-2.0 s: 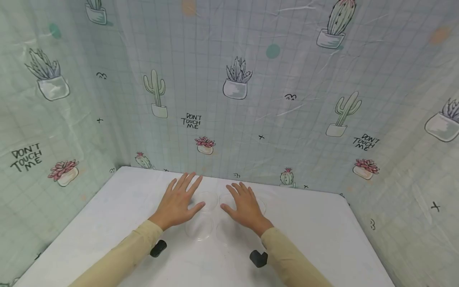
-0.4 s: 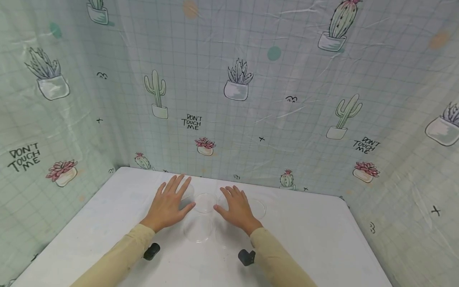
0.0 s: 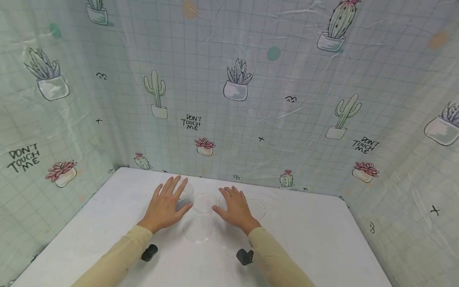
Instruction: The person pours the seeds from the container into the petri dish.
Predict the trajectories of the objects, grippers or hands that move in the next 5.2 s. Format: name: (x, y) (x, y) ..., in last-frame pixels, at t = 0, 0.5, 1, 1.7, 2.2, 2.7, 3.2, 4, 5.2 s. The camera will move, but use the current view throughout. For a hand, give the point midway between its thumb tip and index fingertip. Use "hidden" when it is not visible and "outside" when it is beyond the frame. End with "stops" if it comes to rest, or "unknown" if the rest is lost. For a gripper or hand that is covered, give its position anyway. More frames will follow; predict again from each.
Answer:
left hand: (187, 193) (185, 193) (184, 193) (181, 192) (179, 192) stops
right hand: (215, 198) (215, 198) (213, 198) (211, 199) (211, 200) (209, 201) (208, 201) stops

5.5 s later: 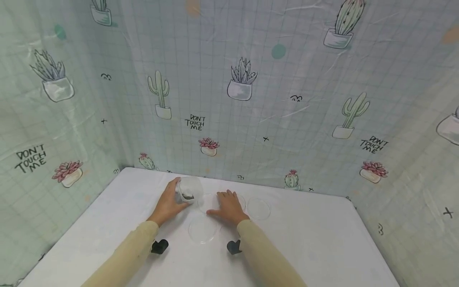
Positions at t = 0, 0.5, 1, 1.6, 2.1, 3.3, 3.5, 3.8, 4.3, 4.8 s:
translucent plastic seed container: (189, 191) (190, 192) (192, 191) (196, 190) (198, 189) (201, 191) stops
left hand: (181, 191) (183, 191) (185, 188) (192, 187) (195, 187) (199, 188) (200, 187) stops

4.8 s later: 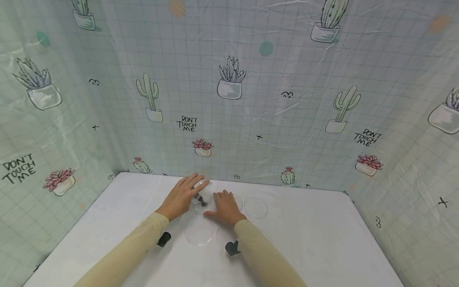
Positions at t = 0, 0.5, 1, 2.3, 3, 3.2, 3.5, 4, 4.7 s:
translucent plastic seed container: (199, 192) (199, 192) (197, 192) (194, 188) (190, 189) (188, 188) (186, 189) (182, 190) (176, 194)
left hand: (198, 190) (198, 190) (195, 188) (187, 187) (182, 189) (181, 189) (178, 189) (175, 191) (168, 193)

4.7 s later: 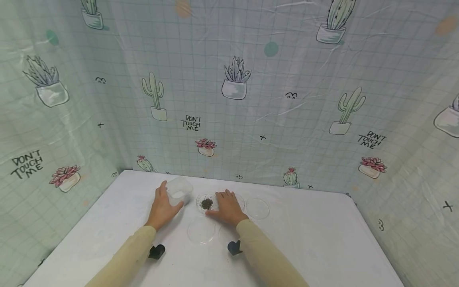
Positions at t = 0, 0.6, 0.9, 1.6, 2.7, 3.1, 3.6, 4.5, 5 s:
left hand: (171, 192) (170, 194) (169, 195) (169, 196) (183, 201) (189, 207) (193, 216) (201, 230) (201, 231)

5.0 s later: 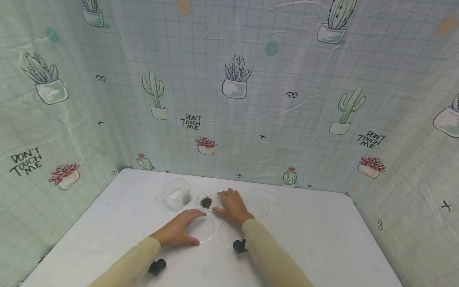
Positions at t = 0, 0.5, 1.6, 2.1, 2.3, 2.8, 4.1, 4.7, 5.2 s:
clear petri dish lid: (200, 227) (196, 219) (202, 208) (203, 207) (203, 206) (205, 204) stops
left hand: (201, 230) (197, 220) (201, 208) (202, 207) (203, 206) (205, 206) (207, 202) (208, 200) (202, 194)

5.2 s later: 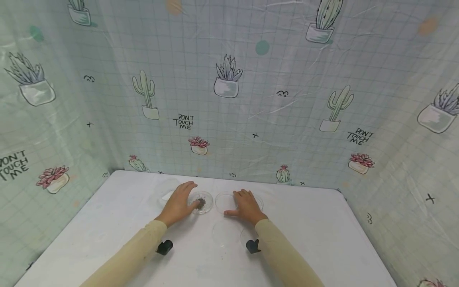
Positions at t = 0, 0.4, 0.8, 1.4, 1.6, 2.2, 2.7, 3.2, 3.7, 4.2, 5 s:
translucent plastic seed container: (170, 193) (170, 193) (170, 193) (170, 193) (170, 193) (170, 193) (172, 192) (172, 192) (174, 189) (179, 187) (187, 186)
left hand: (196, 194) (186, 192) (178, 190) (171, 191) (170, 191) (167, 192) (164, 192) (165, 191) (168, 189) (171, 187) (181, 187)

